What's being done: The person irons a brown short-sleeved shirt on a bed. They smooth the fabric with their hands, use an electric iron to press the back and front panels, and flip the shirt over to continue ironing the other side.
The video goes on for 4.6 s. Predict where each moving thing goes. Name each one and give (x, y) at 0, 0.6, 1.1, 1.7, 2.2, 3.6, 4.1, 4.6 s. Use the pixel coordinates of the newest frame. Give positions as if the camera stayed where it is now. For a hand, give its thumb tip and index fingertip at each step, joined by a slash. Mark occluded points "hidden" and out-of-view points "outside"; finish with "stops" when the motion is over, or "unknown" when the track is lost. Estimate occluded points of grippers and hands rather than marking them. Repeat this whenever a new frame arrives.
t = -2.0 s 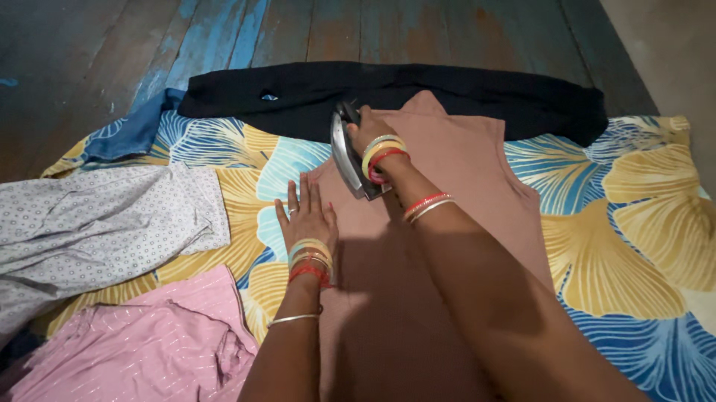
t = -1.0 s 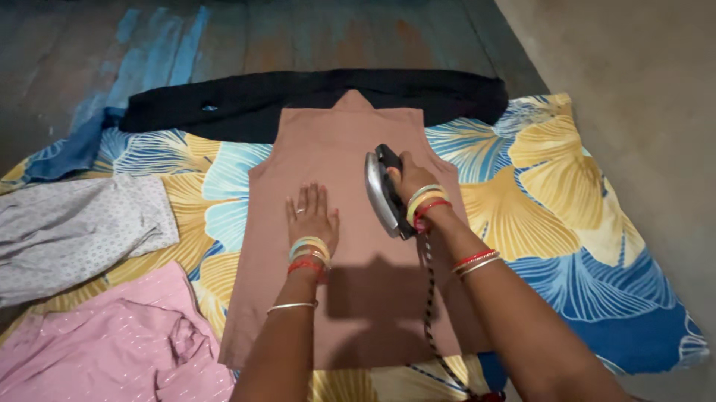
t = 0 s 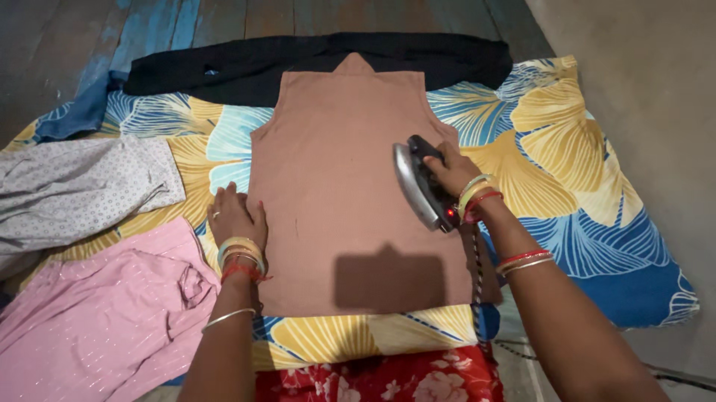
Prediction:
black and silver electric iron: (423, 184) (335, 206) (302, 216) (297, 213) (345, 240) (413, 164) (417, 173) (418, 162)
left hand: (259, 204)/(243, 195) (250, 202)/(243, 203) (225, 204)/(226, 195) (222, 200)/(227, 195) (245, 189)/(239, 186) (263, 199)/(240, 189) (260, 195)/(235, 179) (261, 191)/(235, 177)
right hand: (426, 158)/(434, 155) (327, 189)/(337, 181) (289, 200)/(297, 189) (288, 197)/(298, 187) (344, 223)/(356, 211) (416, 135)/(431, 132) (423, 146)/(440, 141) (424, 135)/(441, 132)

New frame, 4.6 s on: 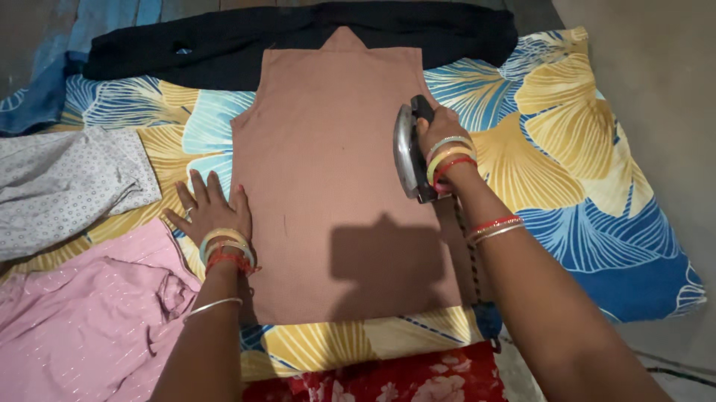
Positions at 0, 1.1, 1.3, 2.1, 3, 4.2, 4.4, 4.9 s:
black and silver electric iron: (415, 150) (392, 165) (389, 161) (385, 148) (412, 132) (406, 98) (404, 92) (404, 129)
left hand: (239, 187)/(209, 171) (234, 188)/(205, 173) (234, 189)/(204, 174) (237, 188)/(207, 173) (238, 188)/(209, 173) (244, 176)/(212, 161) stops
right hand: (422, 119)/(440, 115) (395, 134)/(412, 135) (392, 131)/(409, 130) (388, 113)/(403, 116) (417, 97)/(434, 99) (414, 62)/(430, 63) (410, 57)/(426, 57) (409, 95)/(426, 96)

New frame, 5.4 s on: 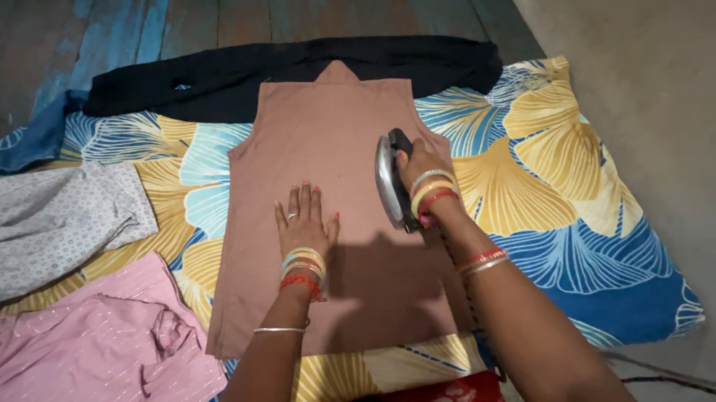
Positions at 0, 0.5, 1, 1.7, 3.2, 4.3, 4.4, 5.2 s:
brown sleeveless shirt: (341, 208) (341, 208) (341, 208) (341, 208) (341, 208) (341, 208) (351, 214) (369, 205)
black and silver electric iron: (396, 181) (411, 210) (426, 206) (448, 186) (437, 193) (584, 196) (607, 214) (607, 214)
left hand: (335, 217)/(317, 185) (349, 218)/(327, 191) (390, 245)/(375, 217) (421, 258)/(405, 225) (455, 308)/(449, 267) (257, 229)/(223, 223) (244, 247)/(218, 252) (371, 308)/(306, 278)
right hand: (400, 152)/(416, 153) (408, 167)/(425, 167) (426, 177)/(442, 179) (450, 156)/(468, 158) (437, 159)/(454, 158) (561, 151)/(594, 145) (512, 150)/(537, 139) (363, 156)/(358, 133)

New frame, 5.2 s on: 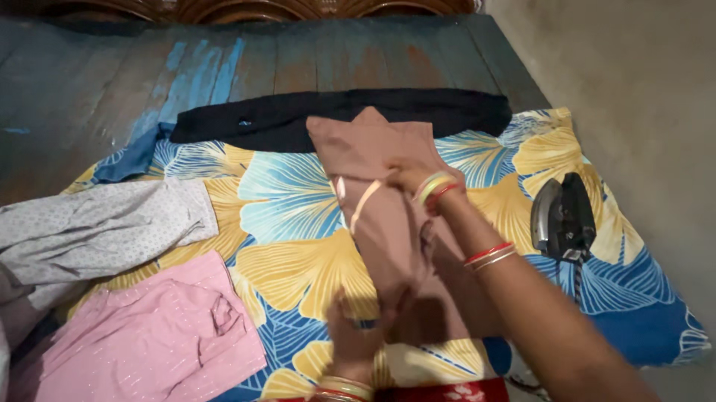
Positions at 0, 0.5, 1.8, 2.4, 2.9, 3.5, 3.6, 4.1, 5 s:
brown sleeveless shirt: (394, 229) (407, 230) (333, 109) (371, 224) (367, 245) (370, 255) stops
left hand: (393, 313)/(339, 282) (428, 343)/(388, 314) (231, 52)/(241, 9) (380, 329)/(375, 297) (266, 297)/(252, 297) (335, 264)/(316, 234) (331, 264)/(312, 235) (391, 257)/(365, 229) (377, 262)/(371, 244)
right hand: (391, 188)/(387, 170) (403, 180)/(402, 163) outside (489, 232)/(479, 223) (472, 254)/(475, 267) (437, 242)/(444, 228) (466, 226)/(475, 221) (447, 187)/(452, 186) (399, 260)/(409, 255)

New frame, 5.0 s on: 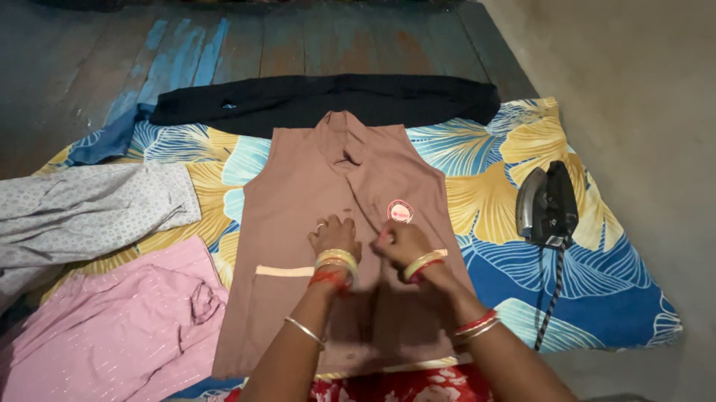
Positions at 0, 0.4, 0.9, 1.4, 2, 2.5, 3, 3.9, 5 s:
brown sleeveless shirt: (349, 240) (365, 242) (366, 236) (345, 230) stops
black and silver electric iron: (547, 204) (547, 204) (547, 204) (547, 204) (547, 204) (542, 191) (681, 121) (414, 265) (400, 219)
left hand: (356, 248)/(350, 230) (357, 244)/(344, 226) (283, 227)/(271, 210) (181, 206)/(169, 192) (316, 235)/(299, 207) (386, 261)/(378, 228) (460, 357)/(469, 310) (336, 249)/(330, 242) (339, 235)/(323, 211)
right hand: (377, 246)/(387, 241) (471, 212)/(472, 205) (497, 187)/(496, 179) (394, 240)/(397, 223) (452, 190)/(453, 183) (551, 181)/(572, 187) (654, 126)/(682, 125) (420, 253)/(435, 239) (407, 201)/(421, 187)

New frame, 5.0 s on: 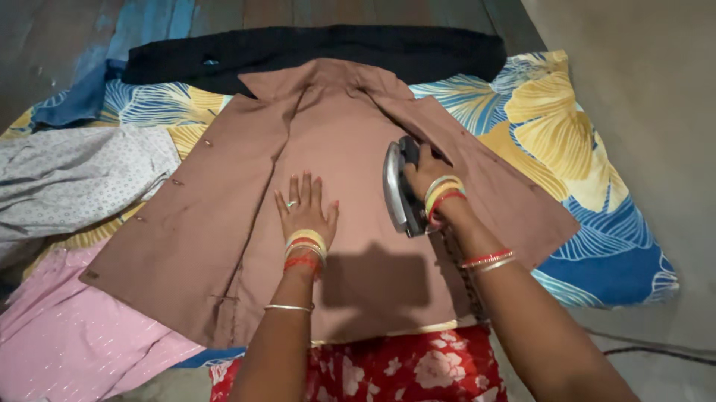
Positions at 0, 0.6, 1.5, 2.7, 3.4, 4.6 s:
black and silver electric iron: (405, 188) (408, 200) (406, 214) (390, 155) (407, 217) (400, 164)
right hand: (409, 165)/(424, 149) (410, 179)/(423, 166) (408, 193)/(422, 184) (389, 134)/(401, 129) (408, 195)/(421, 185) (399, 137)/(415, 134)

